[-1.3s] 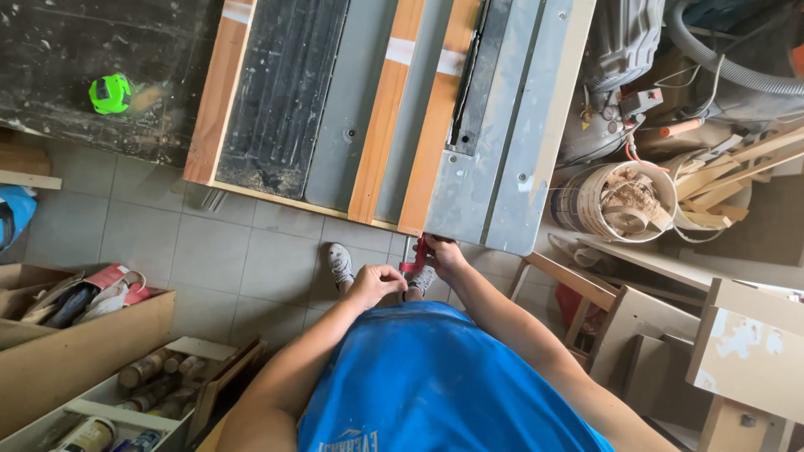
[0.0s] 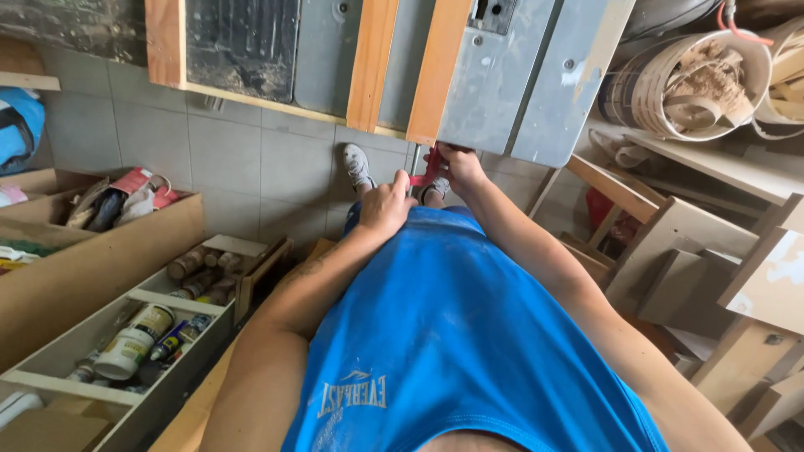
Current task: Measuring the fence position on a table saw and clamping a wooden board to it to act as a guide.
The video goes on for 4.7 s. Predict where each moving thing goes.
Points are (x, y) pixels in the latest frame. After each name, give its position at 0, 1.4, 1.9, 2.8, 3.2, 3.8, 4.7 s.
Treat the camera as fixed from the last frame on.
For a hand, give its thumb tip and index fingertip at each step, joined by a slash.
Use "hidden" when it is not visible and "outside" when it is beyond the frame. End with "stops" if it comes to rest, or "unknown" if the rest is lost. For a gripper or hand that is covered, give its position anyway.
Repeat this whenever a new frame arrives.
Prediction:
red C-clamp: (428, 169) (433, 170) (431, 168) (432, 173) (432, 173) (430, 173) (431, 188)
left hand: (417, 203)/(405, 189) (437, 201)/(415, 193) (423, 192)/(408, 191) (423, 202)/(414, 185) (420, 204)/(415, 197) (424, 205)/(403, 205) (298, 132)/(283, 66)
right hand: (437, 142)/(436, 142) (442, 143)/(443, 140) (439, 142)/(437, 140) (441, 143)/(438, 140) (439, 144)/(438, 140) (436, 147)/(437, 145) (660, 129)/(644, 56)

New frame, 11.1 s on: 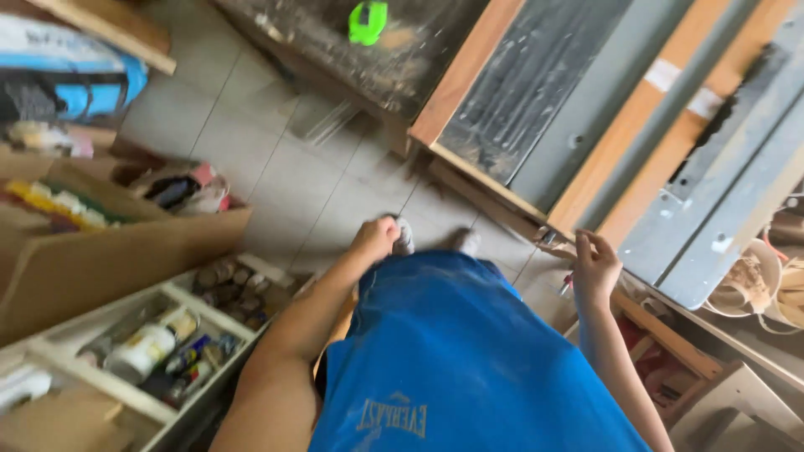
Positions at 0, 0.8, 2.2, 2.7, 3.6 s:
left hand: (400, 232)/(395, 232) (115, 203)/(191, 151) outside outside outside
right hand: (584, 232)/(585, 230) (246, 185)/(214, 138) outside outside outside

